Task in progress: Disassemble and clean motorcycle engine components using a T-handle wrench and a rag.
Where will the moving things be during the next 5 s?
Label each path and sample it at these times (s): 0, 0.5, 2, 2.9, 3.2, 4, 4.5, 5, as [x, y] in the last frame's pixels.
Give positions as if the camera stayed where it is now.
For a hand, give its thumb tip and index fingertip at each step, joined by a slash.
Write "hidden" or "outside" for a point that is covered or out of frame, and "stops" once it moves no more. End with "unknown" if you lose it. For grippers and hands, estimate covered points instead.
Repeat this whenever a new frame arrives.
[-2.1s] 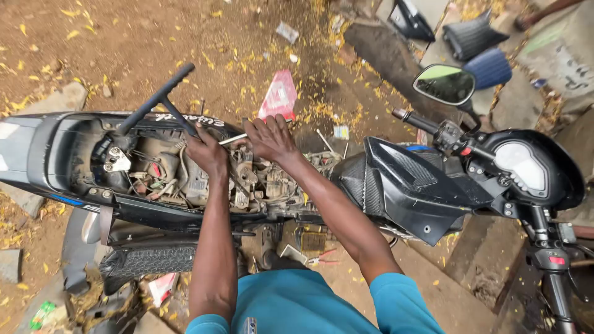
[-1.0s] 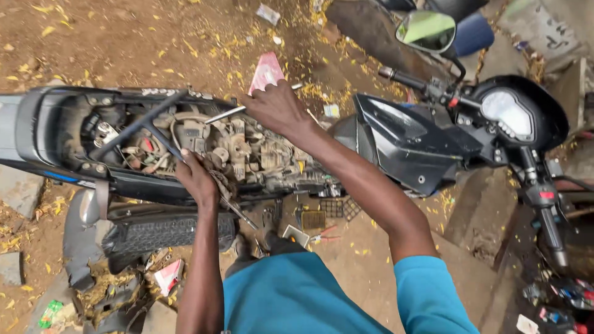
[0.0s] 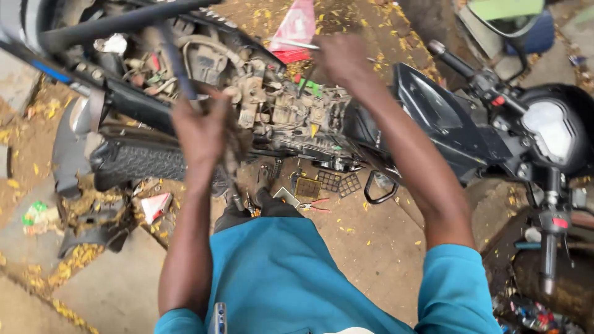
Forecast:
blue-grip T-handle wrench: [186, 85] [131, 121] [135, 137] [182, 98] [184, 88] [187, 73] [174, 79] [176, 85]
silver T-handle wrench: [314, 65] [303, 60] [279, 55] [264, 65] [262, 61] [261, 71] [250, 77] [249, 80]
dirty brown rag: [234, 141] [198, 159] [191, 164] [228, 138] [237, 137] [234, 128] [228, 118] [223, 109]
left hand: [226, 94]/[217, 95] [173, 114]/[166, 117] [169, 128]/[165, 131] [208, 90]/[206, 90] [207, 74]/[198, 71] [200, 69]/[210, 77] [183, 68]/[200, 79] [181, 66]/[199, 77]
right hand: [312, 54]/[314, 46] [303, 51]/[310, 45] [275, 54]/[272, 52] [269, 55]/[257, 51] [263, 56]/[243, 53] [258, 65]/[245, 58] [237, 83]/[255, 72] [236, 84]/[257, 76]

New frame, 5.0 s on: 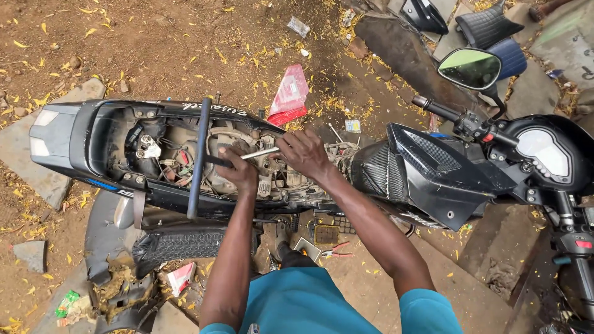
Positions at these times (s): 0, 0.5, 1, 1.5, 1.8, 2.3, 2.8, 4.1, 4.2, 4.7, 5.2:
blue-grip T-handle wrench: [221, 162] [224, 132] [206, 155] [215, 165] [218, 166] [225, 166] [221, 165] [205, 163] [207, 163] [209, 168] [211, 169]
silver T-handle wrench: [280, 150] [281, 138] [284, 144] [286, 154] [286, 153] [279, 153] [280, 156] [340, 141] [345, 143] [350, 151] [343, 153]
dirty brown rag: [259, 177] [253, 170] [236, 189] [247, 194] [248, 194] [255, 198] hidden [242, 186] [245, 185] [242, 191] [244, 191]
left hand: [226, 147]/[239, 153] [230, 125]/[237, 143] [220, 146]/[227, 159] [231, 158]/[237, 168] [233, 159]/[238, 172] [242, 156]/[244, 169] [226, 150]/[237, 164] [213, 150]/[225, 159] [215, 151]/[226, 159] [219, 156]/[229, 165] [219, 158]/[228, 166]
right hand: [270, 155]/[287, 146] [274, 141]/[279, 135] [277, 144]/[281, 136] [281, 159]/[286, 146] [280, 157]/[286, 146] [271, 152]/[283, 145] [265, 159]/[279, 149] [350, 130]/[363, 135] [358, 133]/[364, 135] [359, 146]/[362, 143] [349, 149]/[352, 147]

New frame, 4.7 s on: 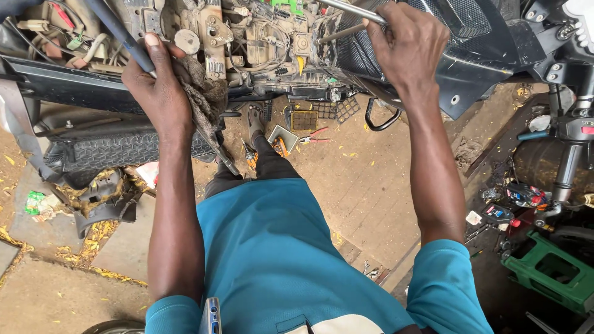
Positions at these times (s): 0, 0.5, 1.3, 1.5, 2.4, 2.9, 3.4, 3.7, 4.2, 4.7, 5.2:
blue-grip T-handle wrench: [143, 59] [146, 62] [148, 63] [144, 66] [122, 75] [123, 71] [126, 69] [135, 71] [267, 95] [340, 93] [336, 88]
silver T-handle wrench: [360, 27] [348, 30] [346, 34] [350, 40] [309, 87] [303, 96] [304, 104] [309, 89] [316, 98] [311, 114] [309, 105]
dirty brown rag: [203, 95] [205, 95] [205, 96] [203, 96] [184, 99] [185, 100] [187, 97] [193, 98] [237, 123] [259, 101] [260, 95]
left hand: [152, 39]/[175, 53] [154, 43]/[174, 54] [156, 44]/[178, 57] [152, 46]/[173, 59] [127, 53]/[151, 65] [129, 49]/[158, 68] [134, 49]/[162, 68] [142, 49]/[170, 69] [276, 86]/[275, 77] [339, 91]/[328, 85] [333, 91]/[326, 78]
right hand: [375, 20]/[379, 14] [357, 23]/[363, 19] [361, 23]/[365, 28] [368, 31]/[368, 29] [319, 86]/[327, 88] [312, 100]/[324, 97] [320, 116]/[325, 105] [321, 96]/[327, 94] [324, 115]/[322, 97] [331, 109]/[335, 100] [328, 113]/[337, 98]

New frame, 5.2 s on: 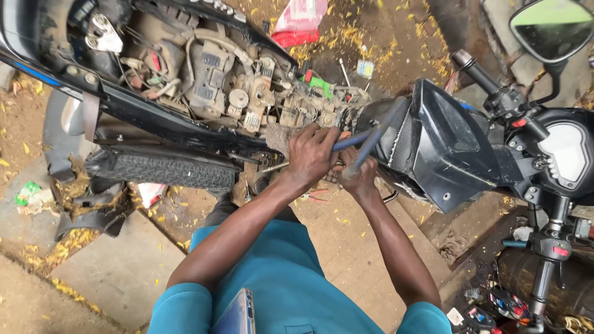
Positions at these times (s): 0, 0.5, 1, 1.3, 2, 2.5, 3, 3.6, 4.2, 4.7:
blue-grip T-handle wrench: [341, 145] [335, 130] [262, 124] [270, 128] [194, 180] [236, 132] [251, 146] [260, 157] [234, 157] [185, 187]
silver T-handle wrench: [316, 155] [334, 157] [352, 139] [372, 117] [368, 115] [362, 118] [362, 112] [372, 105] [388, 78] [229, 169]
dirty brown rag: [278, 138] [276, 138] [290, 142] [247, 161] [253, 174] [165, 158] [199, 184] [209, 188] [254, 194] [236, 195]
left hand: [338, 146]/[334, 135] [333, 134]/[331, 123] [283, 113]/[285, 121] [277, 129]/[277, 133] [223, 151]/[238, 151] [237, 133]/[233, 117] [253, 148]/[246, 134] [265, 157]/[258, 152] [241, 152]/[240, 140] [199, 177]/[221, 169]
right hand: [331, 163]/[339, 154] [330, 158]/[341, 148] [365, 138]/[364, 126] [378, 119]/[380, 108] [374, 118]/[374, 106] [369, 121]/[369, 109] [370, 114]/[371, 99] [379, 86]/[387, 83] [418, 94]/[410, 91] [262, 157]/[247, 159]

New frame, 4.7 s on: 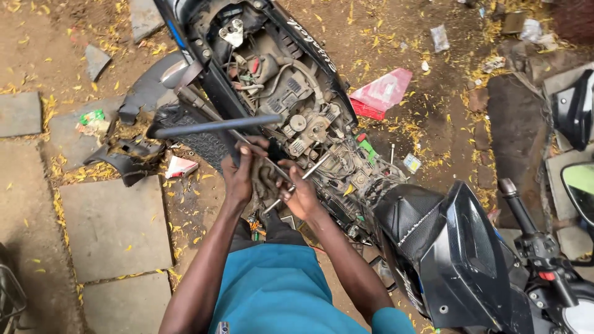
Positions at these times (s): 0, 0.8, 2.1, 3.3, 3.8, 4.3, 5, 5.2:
blue-grip T-handle wrench: [232, 150] [198, 144] [167, 94] [197, 82] [195, 79] [191, 79] [174, 78] [172, 76]
silver T-handle wrench: [267, 160] [241, 137] [208, 115] [227, 123] [224, 123] [224, 121] [214, 114] [212, 112]
dirty brown rag: [264, 178] [269, 168] [266, 55] [255, 48] [239, 41] [233, 44] [246, 70] [247, 71]
left hand: [248, 148]/[263, 154] [205, 129]/[213, 120] [168, 73]/[181, 76] [199, 82]/[181, 60] [198, 86]/[179, 60] [194, 76]/[177, 61] [179, 73]/[168, 61] [177, 70]/[167, 59]
right hand: [295, 168]/[281, 164] [297, 169]/[293, 160] [262, 57]/[263, 54] [263, 43]/[262, 36] [237, 50]/[234, 49] [231, 56]/[228, 55] [216, 74]/[202, 61] [216, 70]/[197, 56]

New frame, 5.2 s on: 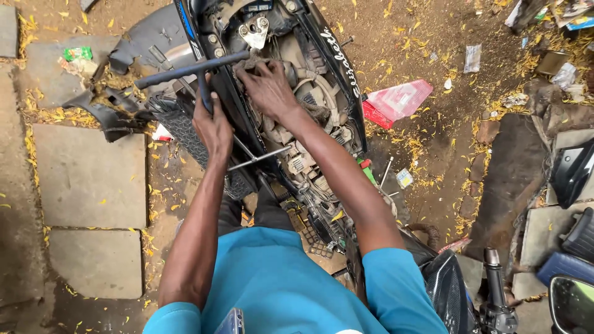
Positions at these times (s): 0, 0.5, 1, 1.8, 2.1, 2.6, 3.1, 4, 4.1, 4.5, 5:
blue-grip T-handle wrench: [206, 99] [198, 102] [192, 92] [189, 111] [187, 113] [179, 112] [176, 114] [178, 114] [179, 118] [180, 117] [174, 117]
silver T-handle wrench: [244, 148] [240, 152] [238, 143] [233, 157] [233, 158] [227, 156] [223, 158] [222, 158] [223, 160] [224, 158] [219, 157]
dirty brown rag: [290, 93] [299, 94] [304, 96] [298, 97] [313, 101] [314, 101] [318, 100] [323, 104] [322, 106] [316, 106] [292, 102]
left hand: [213, 94]/[203, 76] [206, 97]/[197, 80] [203, 95]/[195, 74] [199, 108]/[191, 88] [196, 108]/[189, 88] [190, 104]/[184, 86] [188, 107]/[181, 89] [190, 111]/[186, 93] [189, 110]/[186, 93] [189, 108]/[186, 90] [185, 106]/[179, 87]
right hand: [255, 84]/[236, 63] [240, 79]/[245, 54] [235, 76]/[237, 54] [313, 66]/[314, 59] [254, 67]/[254, 47] [277, 71]/[278, 68] [267, 75]/[269, 48] [279, 93]/[269, 78] [275, 98]/[264, 74] [270, 90]/[265, 70] [301, 80]/[299, 74]

